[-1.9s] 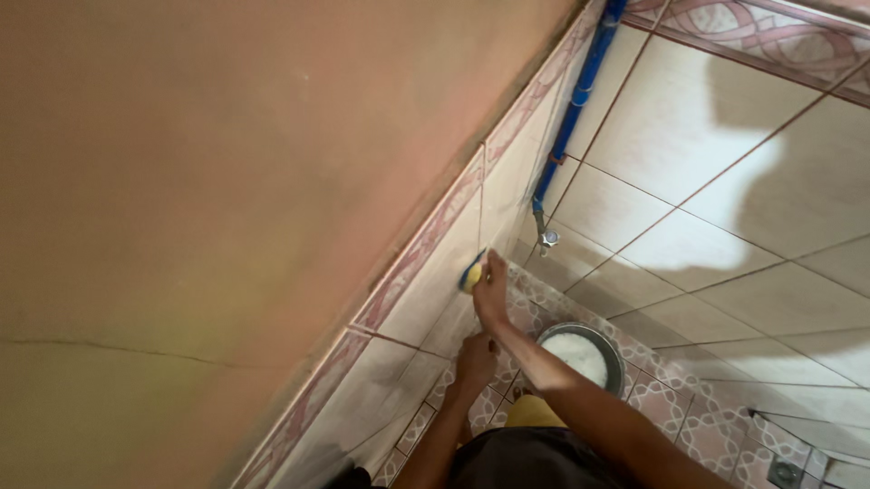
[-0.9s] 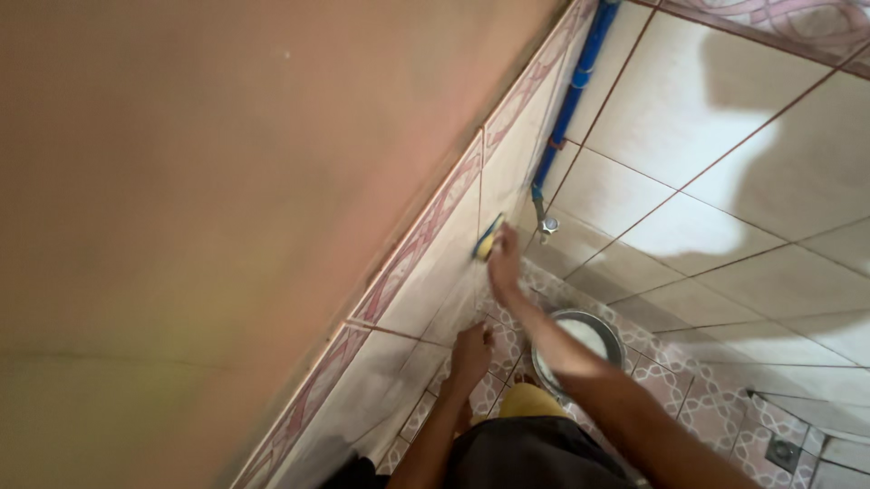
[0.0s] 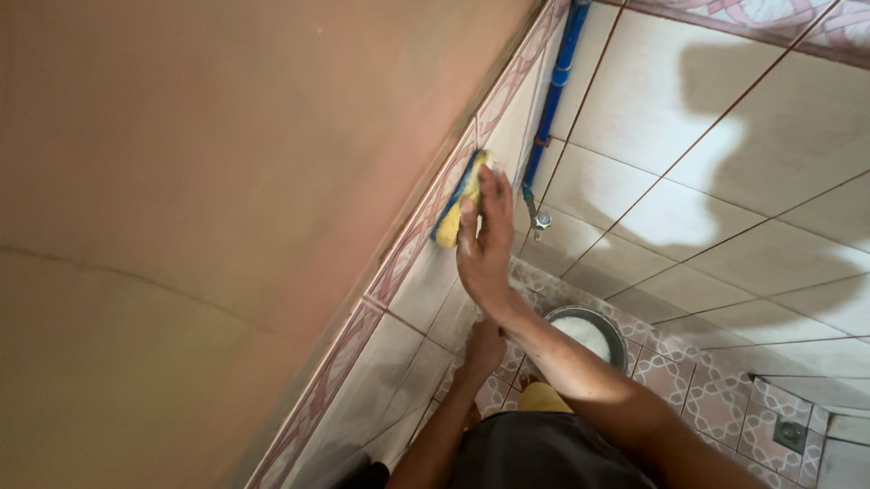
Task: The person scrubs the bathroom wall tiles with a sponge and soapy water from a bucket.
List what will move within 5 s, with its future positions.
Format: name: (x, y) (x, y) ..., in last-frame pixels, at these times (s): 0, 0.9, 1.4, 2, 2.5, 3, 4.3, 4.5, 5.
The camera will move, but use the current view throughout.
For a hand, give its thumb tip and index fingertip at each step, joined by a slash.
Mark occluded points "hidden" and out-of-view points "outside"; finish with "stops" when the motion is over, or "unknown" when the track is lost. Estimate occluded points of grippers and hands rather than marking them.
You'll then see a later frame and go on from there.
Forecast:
yellow and blue sponge: (461, 200) (429, 261) (473, 243) (457, 298) (454, 296) (463, 263) (444, 322) (430, 346) (413, 356)
left hand: (500, 332)/(501, 331) (510, 338)/(512, 337) (500, 338)/(500, 338) (502, 349)/(504, 349) (503, 361)/(505, 360) (500, 369)/(504, 367) (455, 393)/(461, 389) (453, 398)/(455, 392) (474, 390)/(469, 385)
right hand: (467, 200)/(481, 164) (434, 279)/(444, 234) (468, 252)/(482, 223) (454, 311)/(464, 288) (455, 309)/(467, 284) (471, 262)/(463, 253) (455, 315)/(458, 302) (437, 335)/(444, 321) (419, 348)/(429, 326)

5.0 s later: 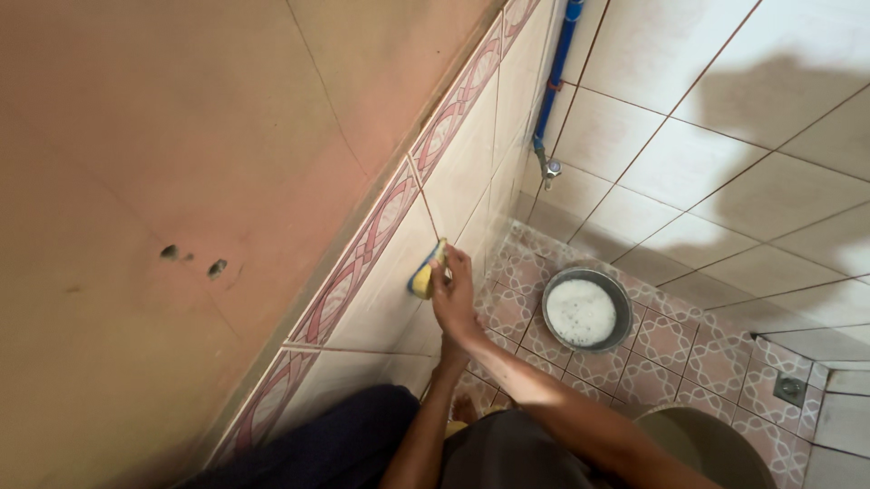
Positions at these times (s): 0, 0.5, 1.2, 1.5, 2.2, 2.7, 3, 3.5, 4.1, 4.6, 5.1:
yellow and blue sponge: (427, 272) (393, 222) (407, 231) (404, 234) (435, 275) (411, 219) (385, 262) (344, 330) (369, 272) (342, 319) (369, 329)
left hand: (481, 321)/(476, 319) (486, 315)/(483, 313) (488, 315)/(488, 303) (493, 321)/(491, 305) (482, 329)/(482, 317) (490, 326)/(493, 316) (488, 325)/(493, 316) (491, 329)/(494, 325) (482, 328)/(481, 324) (482, 328)/(488, 324) (471, 335)/(473, 331)
right hand: (433, 262)/(441, 245) (388, 232)/(403, 189) (406, 238)/(420, 198) (397, 241)/(417, 202) (439, 265)/(448, 249) (414, 222)/(430, 183) (380, 268)/(394, 230) (333, 353)/(348, 314) (367, 277)/(378, 238) (332, 358)/(326, 330) (366, 356)/(360, 340)

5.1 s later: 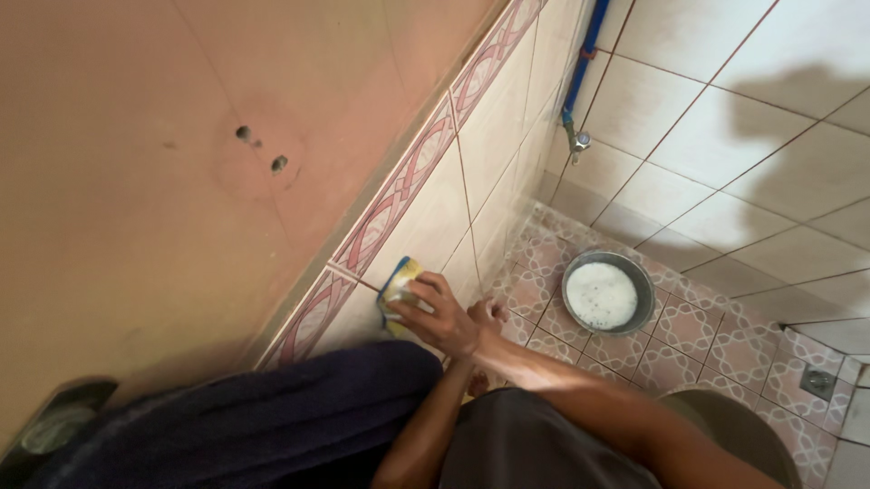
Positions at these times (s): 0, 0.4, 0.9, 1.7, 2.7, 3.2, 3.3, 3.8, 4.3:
yellow and blue sponge: (398, 295) (412, 299) (427, 308) (453, 250) (425, 274) (433, 292) (433, 284) (422, 199) (466, 232)
left hand: (490, 318)/(493, 314) (492, 328)/(493, 324) (496, 339)/(496, 336) (505, 336)/(503, 334) (510, 336)/(509, 337) (515, 337)/(513, 335) (514, 337)/(512, 334) (523, 328)/(522, 325) (525, 337)/(525, 334)
right hand: (394, 321)/(390, 303) (415, 319)/(406, 306) (429, 315)/(429, 299) (460, 244)/(468, 228) (433, 268)/(444, 251) (438, 284)/(449, 268) (438, 279)/(451, 262) (423, 204)/(434, 172) (471, 229)/(480, 211)

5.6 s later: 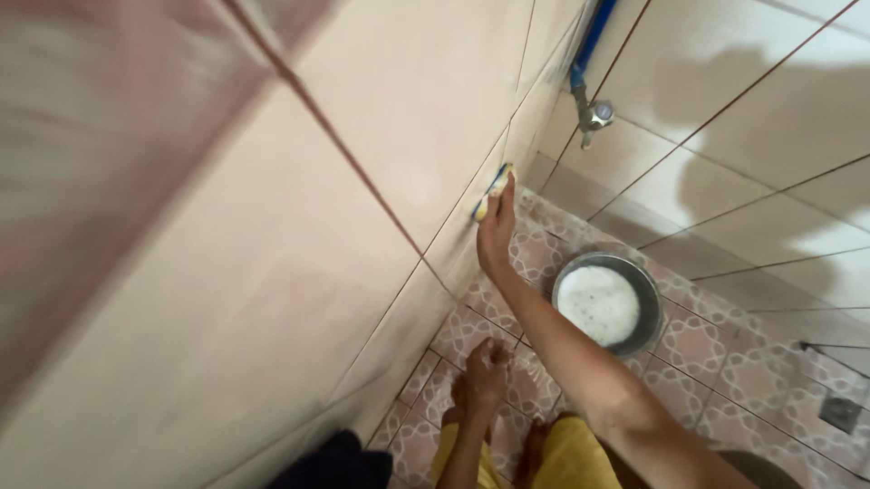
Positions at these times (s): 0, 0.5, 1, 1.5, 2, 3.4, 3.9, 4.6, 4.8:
yellow and blue sponge: (493, 192) (494, 214) (486, 234) (591, 313) (581, 331) (504, 135) (430, 135) (499, 136) (510, 142)
left hand: (504, 347)/(495, 339) (504, 308)/(505, 303) (503, 285)/(500, 284) (501, 310)/(499, 309) (506, 317)/(504, 316) (499, 314)/(498, 315) (528, 335)/(527, 334) (535, 392)/(533, 391) (527, 410)/(525, 409)
right hand: (494, 191)/(510, 171) (493, 218)/(506, 203) (484, 238)/(498, 219) (582, 307)/(597, 299) (568, 327)/(580, 322) (516, 138)/(537, 95) (430, 161)/(452, 90) (497, 141)/(530, 111) (510, 147)/(513, 133)

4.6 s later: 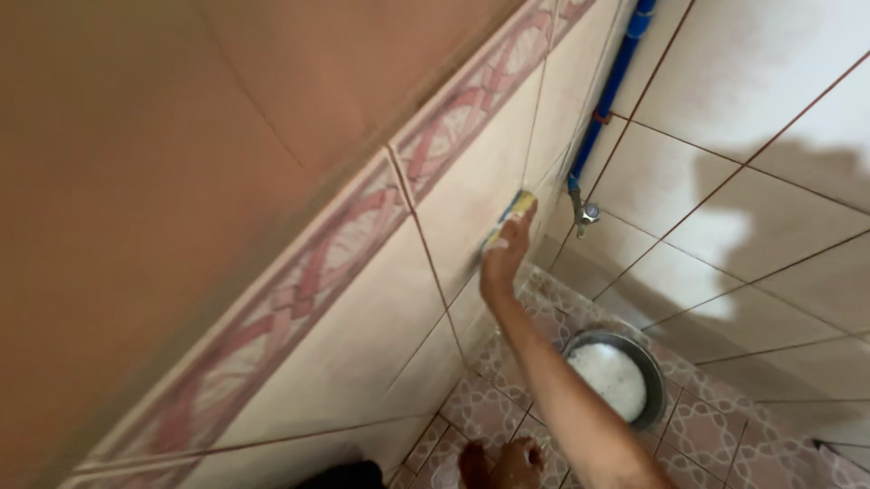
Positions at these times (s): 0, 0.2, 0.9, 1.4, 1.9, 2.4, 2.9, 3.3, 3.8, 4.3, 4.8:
yellow and blue sponge: (511, 217) (519, 222) (460, 326) (495, 286) (506, 280) (488, 327) (513, 277) (484, 331) (530, 255) (471, 351) (525, 258)
left hand: (543, 442)/(541, 441) (536, 455)/(534, 454) (501, 474)/(499, 466) (486, 446)/(488, 444) (482, 425)/(481, 429) (513, 375)/(505, 369) (514, 365)/(511, 363) (494, 388)/(489, 387) (503, 378)/(493, 370) (496, 384)/(490, 375) (497, 394)/(499, 393)
right hand: (510, 221)/(535, 201) (520, 226)/(522, 215) (466, 323)/(470, 310) (509, 287)/(514, 271) (519, 283)/(521, 282) (497, 314)/(498, 313) (527, 268)/(529, 261) (493, 320)/(495, 318) (541, 248)/(542, 245) (481, 339)/(482, 338) (534, 250)/(539, 246)

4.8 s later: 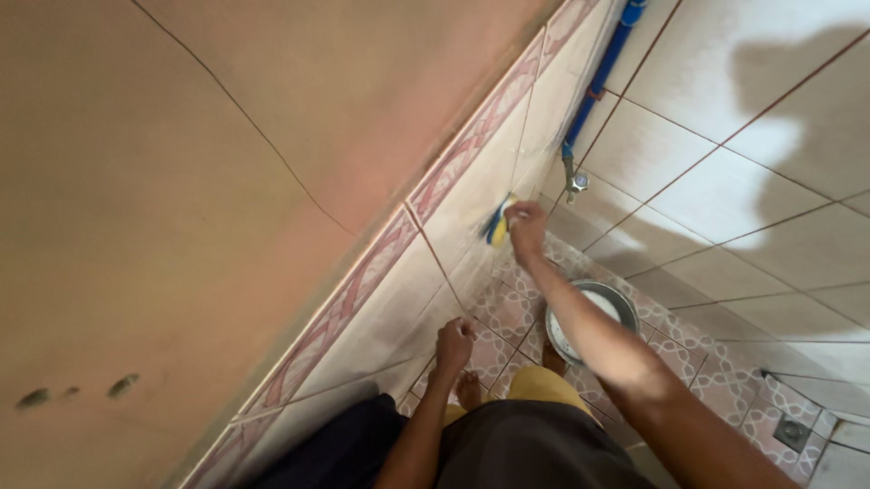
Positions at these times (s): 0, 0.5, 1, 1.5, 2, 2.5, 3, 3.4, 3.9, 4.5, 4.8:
yellow and blue sponge: (499, 220) (460, 278) (514, 200) (473, 259) (445, 311) (489, 243) (503, 218) (497, 223) (505, 228) (495, 227) (504, 232)
right hand: (507, 214)/(511, 210) (468, 268)/(471, 265) (525, 197)/(525, 192) (480, 253)/(482, 250) (452, 300)/(453, 298) (501, 236)/(500, 234) (513, 209)/(515, 206) (514, 222)/(508, 214) (518, 219)/(517, 215) (504, 236)/(503, 215) (511, 232)/(505, 217)

